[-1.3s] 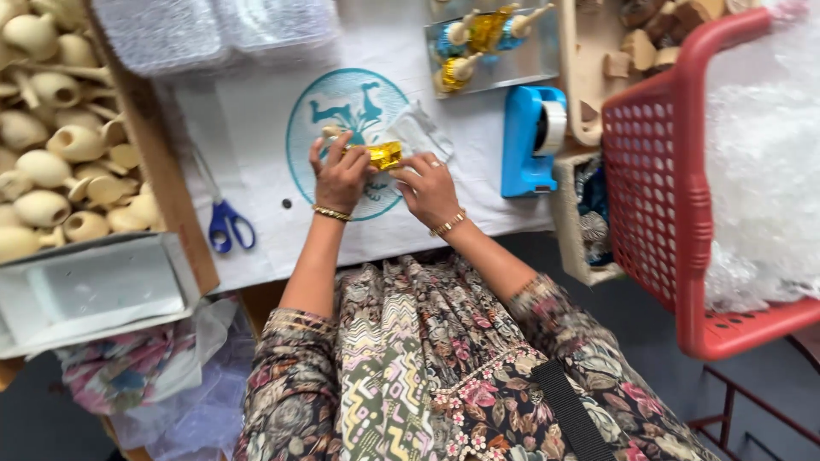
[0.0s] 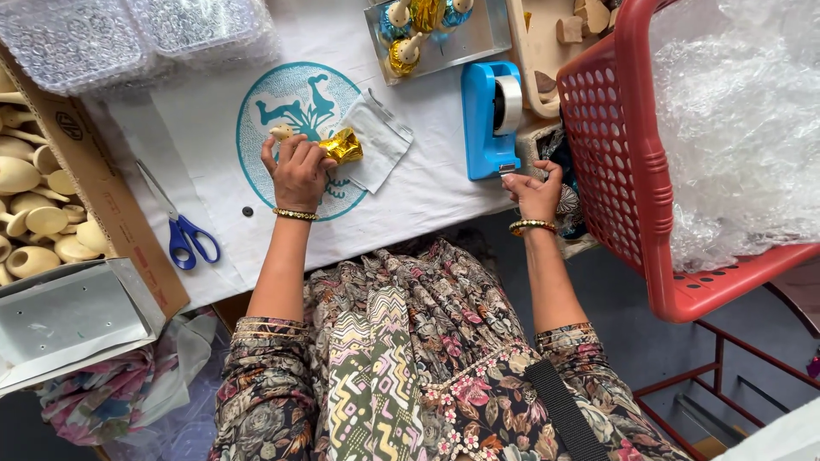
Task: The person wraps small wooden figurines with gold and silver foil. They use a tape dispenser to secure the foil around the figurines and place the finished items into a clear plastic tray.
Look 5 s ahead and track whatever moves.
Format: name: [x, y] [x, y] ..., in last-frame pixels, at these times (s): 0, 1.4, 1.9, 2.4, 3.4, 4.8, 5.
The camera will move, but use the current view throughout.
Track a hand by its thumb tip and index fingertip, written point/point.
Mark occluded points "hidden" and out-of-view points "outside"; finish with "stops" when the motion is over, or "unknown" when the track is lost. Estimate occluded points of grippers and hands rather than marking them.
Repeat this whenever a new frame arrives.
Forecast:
left hand: [337, 154]/[322, 155] [341, 156]/[321, 133] [343, 159]/[315, 128] [343, 160]/[324, 143] [340, 161]/[324, 142] [333, 163]/[338, 155] [333, 162]/[337, 158]
right hand: [508, 176]/[535, 164] [342, 148]/[332, 150] [335, 146]/[331, 139] [346, 150]/[341, 128] [345, 154]/[336, 146] [348, 145]/[345, 138] [350, 140]/[343, 132]

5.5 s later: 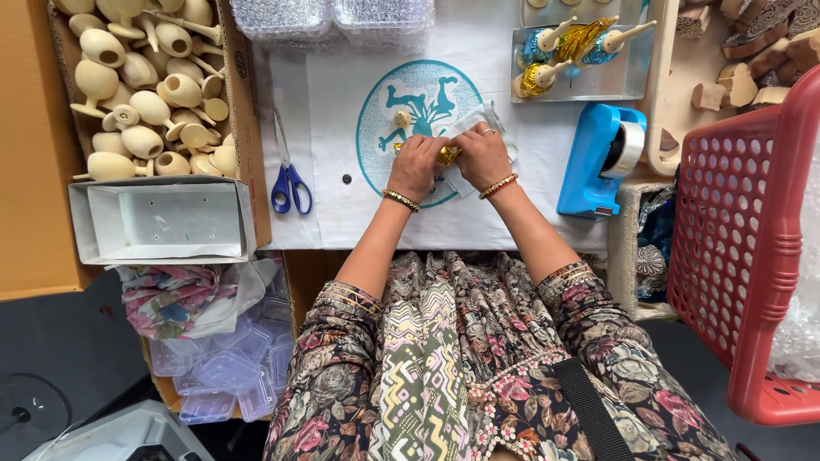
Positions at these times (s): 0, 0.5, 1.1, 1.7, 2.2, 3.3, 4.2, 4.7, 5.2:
wooden figurine with gold foil: [443, 154] [445, 154] [445, 153] [442, 150] [446, 155] [450, 162] [438, 183] [442, 188] [441, 192]
left hand: [434, 160]/[446, 141] [439, 164]/[447, 136] [438, 162]/[448, 140] [441, 155]/[455, 142] [447, 170]/[450, 153] [449, 166]/[453, 158] [449, 154]/[452, 161] [450, 162]/[456, 159] [454, 177]/[457, 167]
right hand: [458, 155]/[453, 146] [456, 141]/[455, 136] [458, 142]/[454, 135] [457, 146]/[456, 141] [452, 172]/[455, 141] [461, 166]/[460, 163] [458, 163]/[456, 162] [460, 159]/[458, 156] [456, 169]/[446, 154]

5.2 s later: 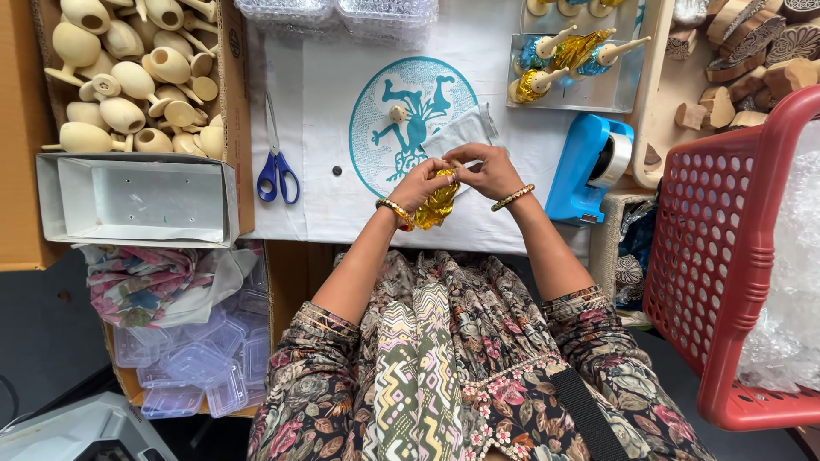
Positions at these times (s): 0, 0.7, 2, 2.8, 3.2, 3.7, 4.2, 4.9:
wooden figurine with gold foil: [438, 193] [443, 159] [437, 132] [440, 145] [430, 134] [459, 149] stops
left hand: [452, 178]/[454, 169] [437, 168]/[429, 152] [453, 160]/[425, 126] [451, 176]/[450, 161] [446, 162]/[445, 151] [460, 178]/[460, 170] [459, 181]/[458, 177] [462, 183]/[465, 168]
right hand: [455, 170]/[446, 155] [470, 151]/[469, 146] [459, 156]/[460, 152] [463, 163]/[468, 157] [464, 162]/[458, 152] [459, 140]/[458, 121] [466, 122]/[471, 105] [476, 171]/[476, 168]

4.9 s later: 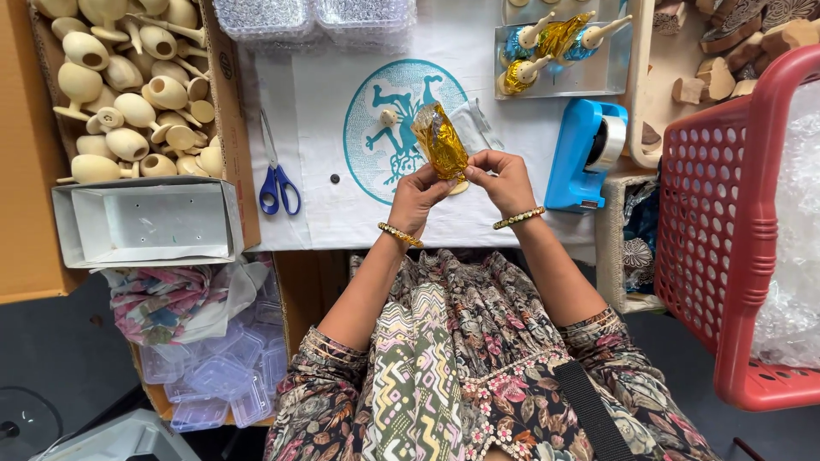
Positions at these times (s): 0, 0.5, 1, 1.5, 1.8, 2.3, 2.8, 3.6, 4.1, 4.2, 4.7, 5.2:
left hand: [451, 184]/[454, 169] [452, 183]/[456, 174] [454, 184]/[452, 180] [458, 187]/[458, 180] [447, 174]/[445, 160] [438, 155]/[438, 138] [444, 147]/[441, 145] [440, 144]/[439, 138] [439, 156]/[447, 139] [441, 160]/[448, 140] [435, 167]/[446, 143] [449, 159]/[449, 126]
right hand: [466, 171]/[466, 167] [471, 162]/[481, 132] [457, 129]/[463, 128] [467, 122]/[475, 121] [476, 151]/[490, 130] [447, 155]/[462, 131] [448, 160]/[448, 136] [450, 148]/[464, 133] [450, 151]/[450, 143] [452, 150]/[450, 142] [455, 140]/[461, 127] [451, 139]/[461, 126]

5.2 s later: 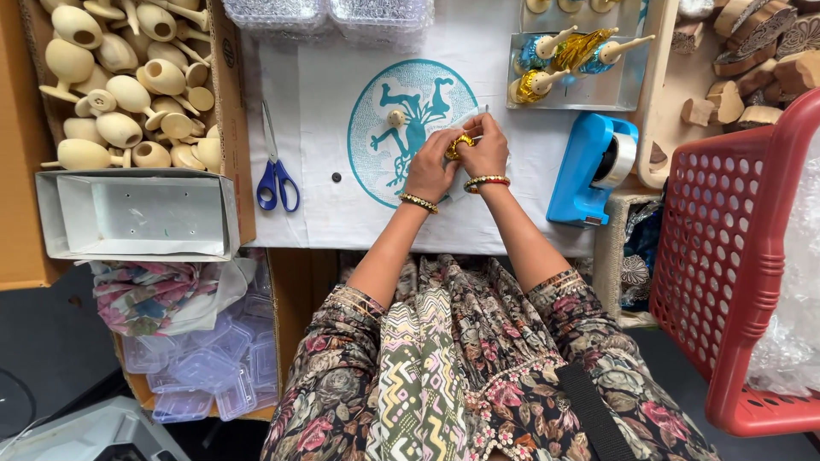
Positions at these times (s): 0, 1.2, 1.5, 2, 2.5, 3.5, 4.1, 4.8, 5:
wooden figurine with gold foil: [457, 147] [449, 161] [448, 161] [451, 169] [448, 167] [452, 168] [454, 172] stops
left hand: [458, 163]/[461, 130] [460, 169]/[457, 154] [455, 166]/[453, 158] [458, 161]/[457, 158] [461, 173]/[459, 159] [469, 170]/[465, 161] [459, 155]/[460, 157] [474, 179]/[465, 164] [473, 181]/[466, 168]
right hand: [460, 142]/[471, 129] [469, 164]/[471, 141] [465, 169]/[469, 142] [469, 173]/[465, 165] [471, 174]/[470, 162] [474, 170]/[476, 165] [472, 170]/[466, 162] [476, 173]/[477, 168] [475, 174]/[475, 171]

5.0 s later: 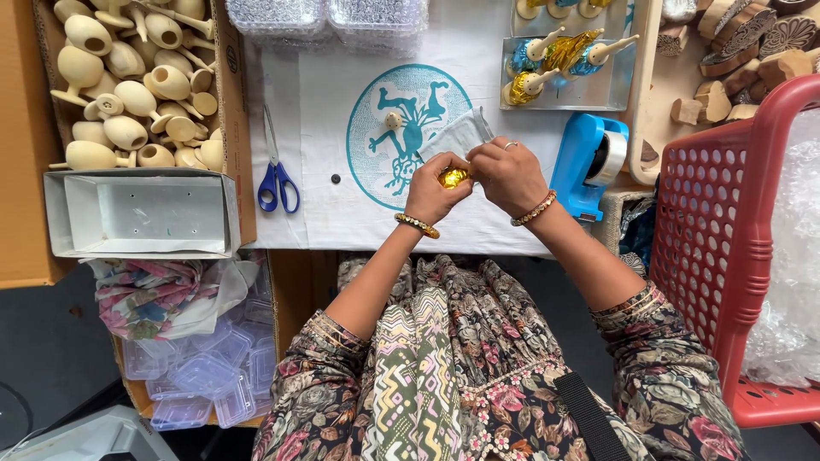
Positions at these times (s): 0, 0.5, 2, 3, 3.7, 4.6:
wooden figurine with gold foil: [454, 177] [455, 175] [451, 185] [469, 184] [468, 194] [471, 193]
piece of clear tape: hidden hidden hidden hidden [587, 199] [577, 220]
left hand: [471, 181]/[464, 168] [474, 180]/[463, 166] [465, 193]/[459, 180] [483, 187]/[479, 182] [481, 198]/[478, 192] [484, 198]/[480, 192]
right hand: [473, 173]/[474, 171] [474, 172]/[475, 169] [468, 185]/[473, 180] [585, 233]/[585, 228] [588, 207]/[588, 201] [581, 224]/[602, 224]

